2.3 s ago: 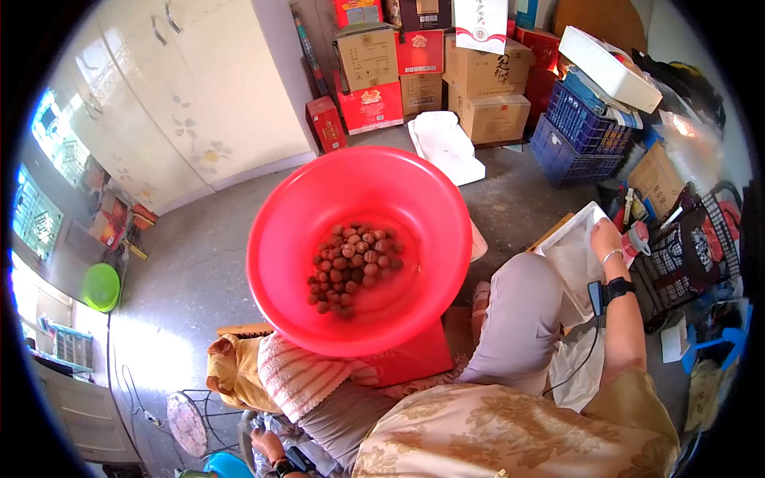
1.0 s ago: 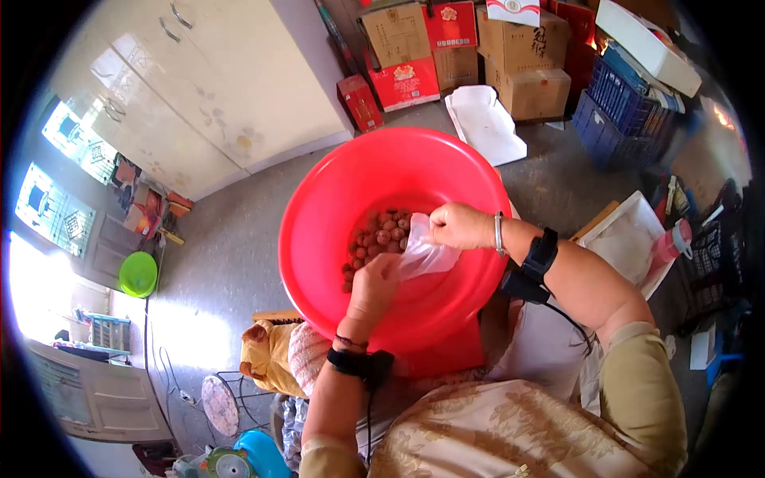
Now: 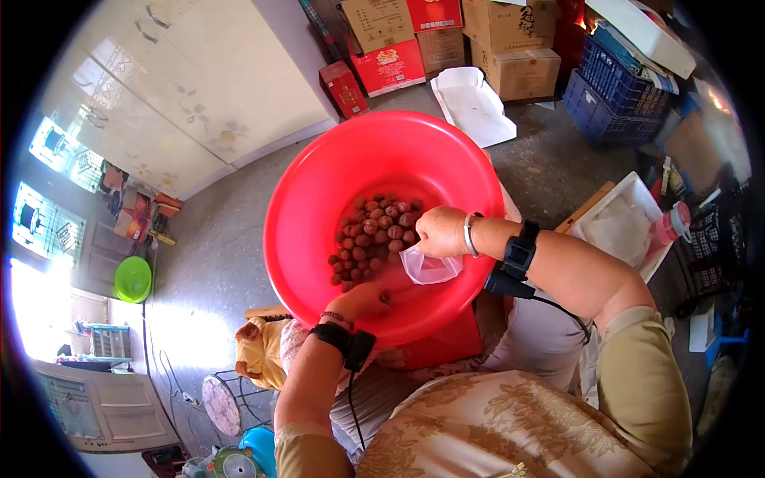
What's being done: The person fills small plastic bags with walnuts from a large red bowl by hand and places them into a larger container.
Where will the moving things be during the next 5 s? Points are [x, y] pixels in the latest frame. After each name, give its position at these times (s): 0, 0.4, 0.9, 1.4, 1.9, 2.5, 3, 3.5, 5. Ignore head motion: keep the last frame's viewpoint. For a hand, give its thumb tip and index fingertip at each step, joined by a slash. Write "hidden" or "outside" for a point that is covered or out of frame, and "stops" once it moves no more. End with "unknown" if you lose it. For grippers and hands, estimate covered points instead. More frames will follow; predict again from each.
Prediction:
brown walnut: hidden [369, 263] [390, 266] [412, 270] [432, 273] [433, 272] [434, 271] [433, 270] hidden
handful of walnuts: hidden hidden hidden hidden hidden hidden hidden [365, 256] [385, 263]
left hand: [388, 306]/[387, 297] [377, 256]/[375, 252] [406, 253]/[408, 252] [408, 262]/[409, 248] [346, 252]/[348, 242] [366, 288]/[361, 274] [384, 306]/[385, 298] [351, 238]/[371, 227] [387, 246]/[394, 239]

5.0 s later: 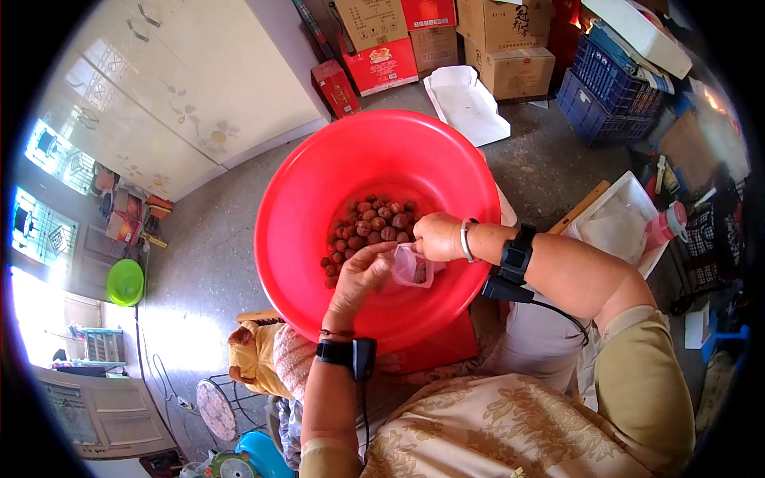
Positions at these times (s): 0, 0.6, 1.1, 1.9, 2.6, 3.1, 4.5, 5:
small clear plastic bag: [414, 265] [414, 262] [410, 260] [409, 259] [411, 259] [412, 258] [396, 282] [361, 286]
handful of walnuts: [380, 268] [418, 267] [416, 262] [414, 262] [416, 264] [418, 263] [402, 283] [359, 299]
left hand: [382, 250]/[389, 242] [394, 255]/[383, 261] [383, 258]/[377, 253] [357, 254]/[347, 241] [384, 293]/[385, 283] [371, 229]/[372, 234] [380, 278]/[373, 271] [339, 279]/[338, 269]
right hand: [415, 246]/[426, 243] [433, 238]/[438, 234] [428, 244]/[434, 241] [427, 242]/[432, 240] [432, 244]/[436, 241] [432, 240]/[436, 238] [400, 265]/[412, 264] [391, 215]/[396, 212]

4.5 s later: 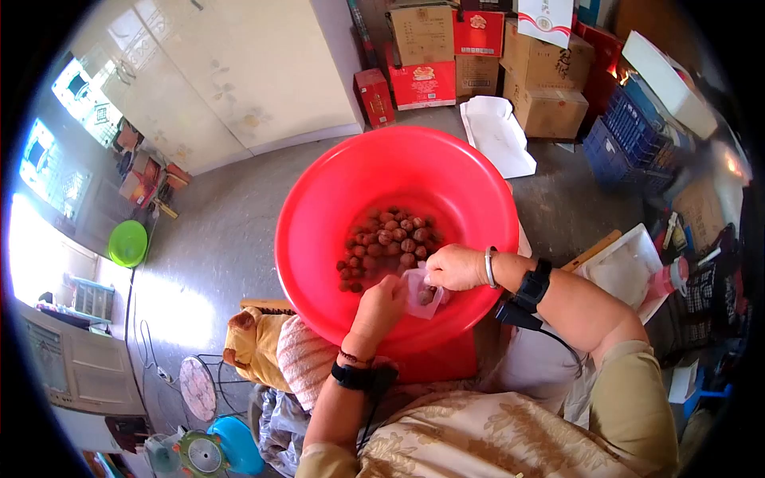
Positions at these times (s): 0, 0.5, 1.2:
small clear plastic bag: [421, 293] [387, 291] [386, 288]
handful of walnuts: [426, 295] [382, 304] [383, 299]
left hand: [405, 286]/[399, 279] [367, 281]/[366, 272] [364, 281]/[364, 265]
right hand: [429, 278]/[438, 278] [424, 230]/[429, 228] [421, 232]/[414, 225]

